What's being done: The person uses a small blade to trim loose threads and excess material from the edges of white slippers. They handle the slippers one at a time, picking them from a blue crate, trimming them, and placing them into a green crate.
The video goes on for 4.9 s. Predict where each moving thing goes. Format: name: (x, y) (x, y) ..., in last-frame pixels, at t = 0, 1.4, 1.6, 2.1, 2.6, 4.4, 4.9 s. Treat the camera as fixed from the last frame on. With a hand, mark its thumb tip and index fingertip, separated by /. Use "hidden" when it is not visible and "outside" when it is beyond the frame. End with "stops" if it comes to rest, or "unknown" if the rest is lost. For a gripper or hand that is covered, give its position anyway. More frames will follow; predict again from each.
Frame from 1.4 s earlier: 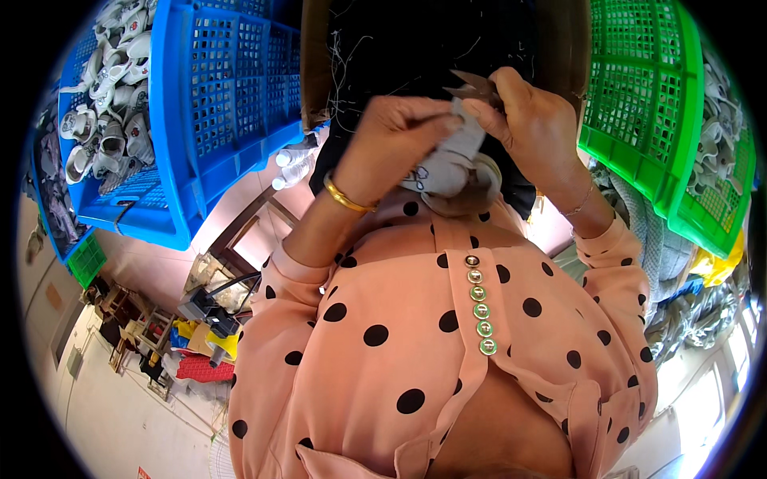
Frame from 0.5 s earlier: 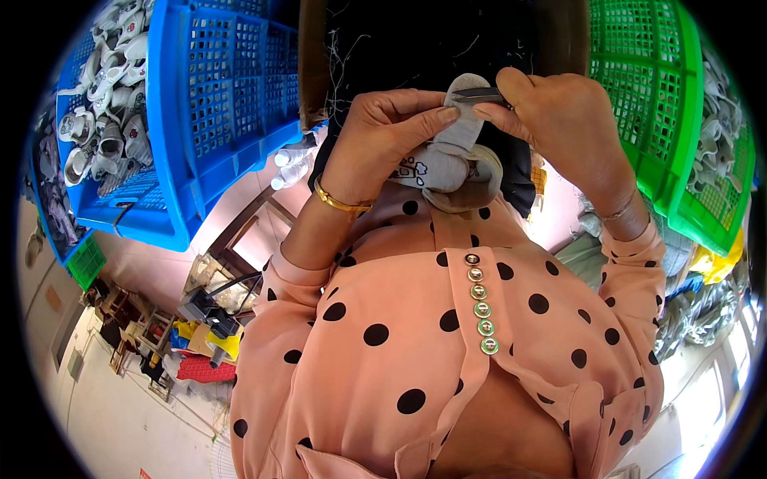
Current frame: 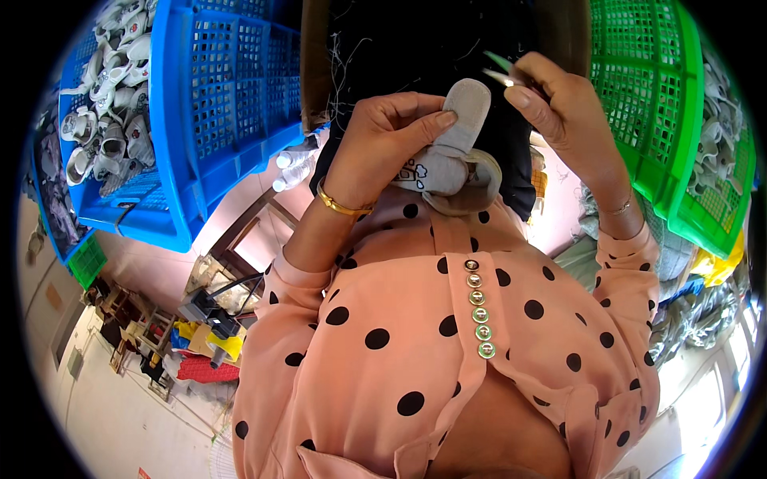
white slipper upper with tractor print: (453, 165) (457, 43) (467, 42) (474, 120) (434, 26) (404, 104) (439, 101)
small metal thread snips: (513, 75) (549, 50) (601, 55) (529, 9) (575, 19) (491, 174) (529, 87)
left hand: (453, 121)/(456, 111) (468, 90)/(480, 49) (472, 84)/(464, 33) (478, 83)/(465, 69) (411, 20)/outside (419, 154)/(405, 109) (457, 139)/(466, 122)
right hand: (495, 97)/(519, 92) (466, 77)/(525, 71) (544, 35)/(547, 50) (501, 4)/outside (572, 18)/(529, 35) (472, 158)/(482, 119) (502, 97)/(494, 74)

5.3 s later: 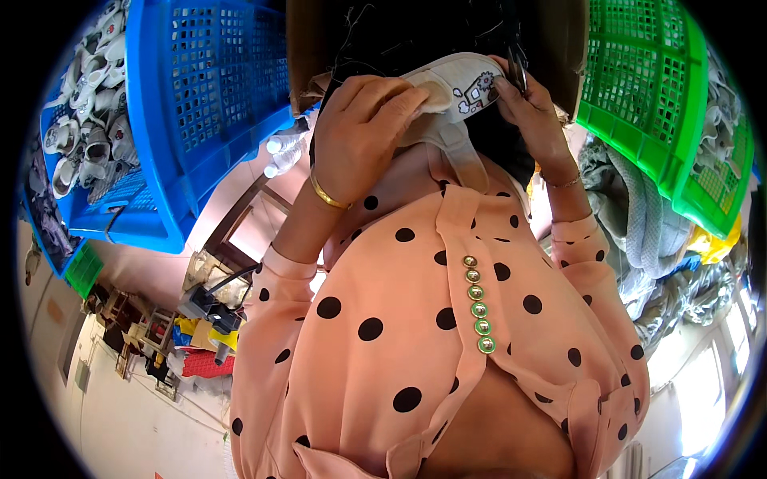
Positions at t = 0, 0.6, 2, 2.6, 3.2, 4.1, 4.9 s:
white slipper upper with tractor print: (448, 101) (437, 159) (434, 165) stops
small metal thread snips: (516, 69) (478, 123) (463, 136) (464, 140) (461, 139) (475, 128) (474, 108)
left hand: (412, 109)/(422, 91) (418, 142)/(425, 134) (414, 141)/(426, 137) (416, 142)/(426, 136) (418, 146)/(431, 140) (419, 137)/(425, 129) (424, 141)/(431, 136)
right hand: (497, 82)/(483, 63) (451, 131)/(453, 124) (455, 157)/(485, 133) (457, 157)/(490, 135) (456, 154)/(488, 138) (460, 147)/(496, 131) (459, 121)/(479, 114)

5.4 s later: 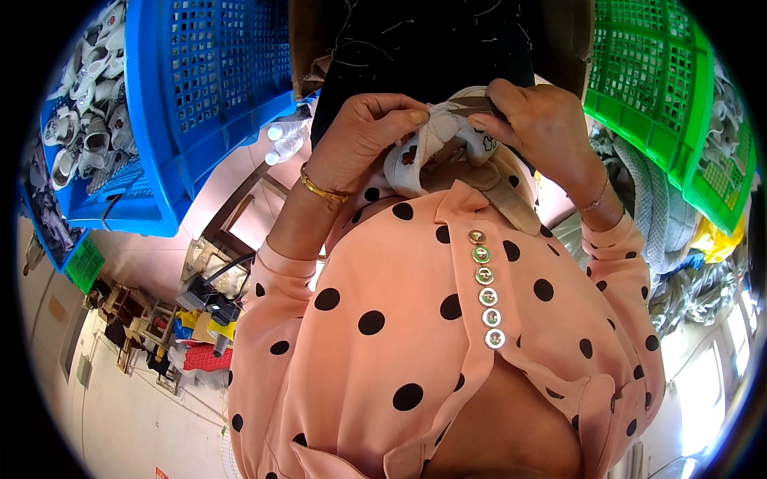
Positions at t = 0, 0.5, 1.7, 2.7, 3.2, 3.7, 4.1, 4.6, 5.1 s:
white slipper upper with tractor print: (443, 144) (443, 144) (473, 94) (465, 14) (465, 4) (429, 27) (443, 106) (451, 112) (448, 112)
small metal thread snips: (479, 107) (472, 106) (543, 24) (582, 45) (582, 50) (521, 55) (486, 62) (509, 76) (511, 79)
left hand: (422, 118)/(433, 110) (427, 117)/(438, 110) (423, 48)/(436, 48) (405, 19)/outside outside (387, 29)/(395, 14) (436, 66)/(426, 61) (466, 80)/(477, 70) (471, 74)/(464, 71)
right hand: (469, 123)/(504, 105) (469, 117)/(502, 107) (530, 30)/(521, 31) (541, 21)/(550, 34) (545, 27)/(542, 33) (496, 76)/(486, 62) (484, 77)/(486, 53) (501, 86)/(500, 86) (499, 79)/(506, 79)

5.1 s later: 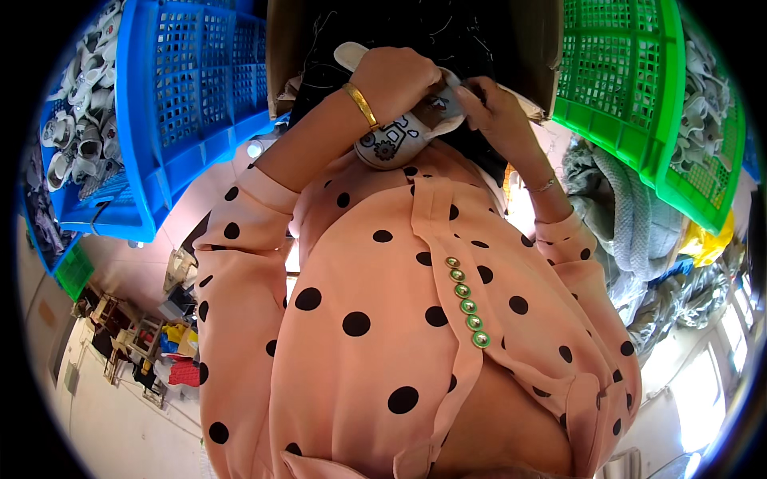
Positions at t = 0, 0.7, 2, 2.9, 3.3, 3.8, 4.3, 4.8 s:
white slipper upper with tractor print: (410, 127) (416, 124) (421, 122) (429, 90) (407, 80) outside outside hidden
small metal thread snips: (472, 91) (464, 81) (484, 91) (476, 107) (457, 85) outside outside outside
left hand: (433, 88)/(427, 86) (431, 88)/(430, 83) (408, 54)/(408, 53) (418, 137)/(426, 124) (407, 119)/(416, 110) (429, 71)/(442, 67) (356, 56)/(358, 31) (129, 95)/(132, 84)
right hand: (458, 92)/(468, 92) (482, 88)/(490, 79) (459, 104)/(495, 112) (466, 115)/(476, 107) (446, 91)/(450, 85) (526, 2)/(516, 3) outside outside

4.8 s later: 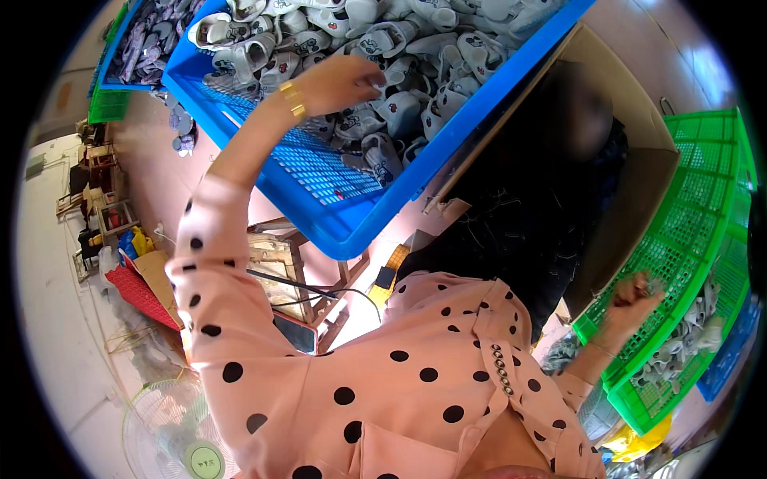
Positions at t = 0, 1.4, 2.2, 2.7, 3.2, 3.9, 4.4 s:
small metal thread snips: (650, 286) (556, 336) (557, 317) (553, 314) (590, 308) (550, 307) (554, 288)
white slipper upper with strap: hidden (523, 344) (538, 306) (534, 304) (532, 306) (536, 307) (531, 300)
left hand: (376, 95)/(380, 84) (559, 330)/(571, 325) (526, 316)/(550, 286) (526, 322)/(550, 284) (521, 319)/(547, 288) (546, 291)/(545, 290) (544, 283)/(552, 267)
right hand: (660, 281)/(646, 278) (537, 343)/(528, 324) (547, 315)/(532, 313) (545, 318)/(558, 325) (600, 309)/(573, 321) (542, 311)/(552, 317) (551, 299)/(545, 300)

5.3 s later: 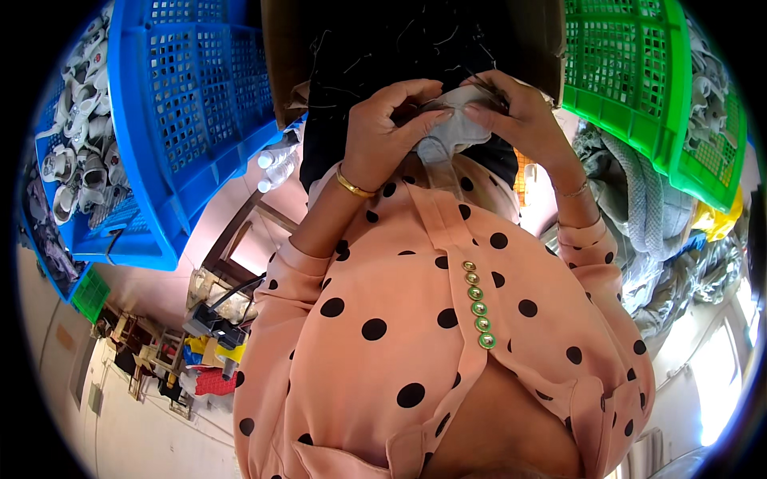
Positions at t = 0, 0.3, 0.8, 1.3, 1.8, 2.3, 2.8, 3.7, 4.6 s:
small metal thread snips: (489, 91) (491, 91) (486, 97) (467, 101) (472, 96) (484, 93) (487, 104) (479, 102) (465, 112)
white slipper upper with strap: (453, 125) (454, 124) (462, 125) (426, 131) (427, 128) (436, 123) (453, 130) (438, 132) (445, 134)
left hand: (440, 113)/(440, 95) (437, 106)/(436, 97) (444, 99)/(440, 93) (432, 103)/(428, 98) (420, 109)/(413, 106) (438, 84)/(432, 83) (461, 88)/(442, 109) (394, 77)/(396, 54) (423, 124)/(426, 111)
right hand: (466, 111)/(474, 87) (466, 112)/(471, 87) (465, 116)/(471, 87) (452, 115)/(461, 91) (456, 110)/(464, 87) (464, 111)/(472, 90) (476, 117)/(493, 95) (473, 110)/(504, 107) (465, 124)/(501, 117)

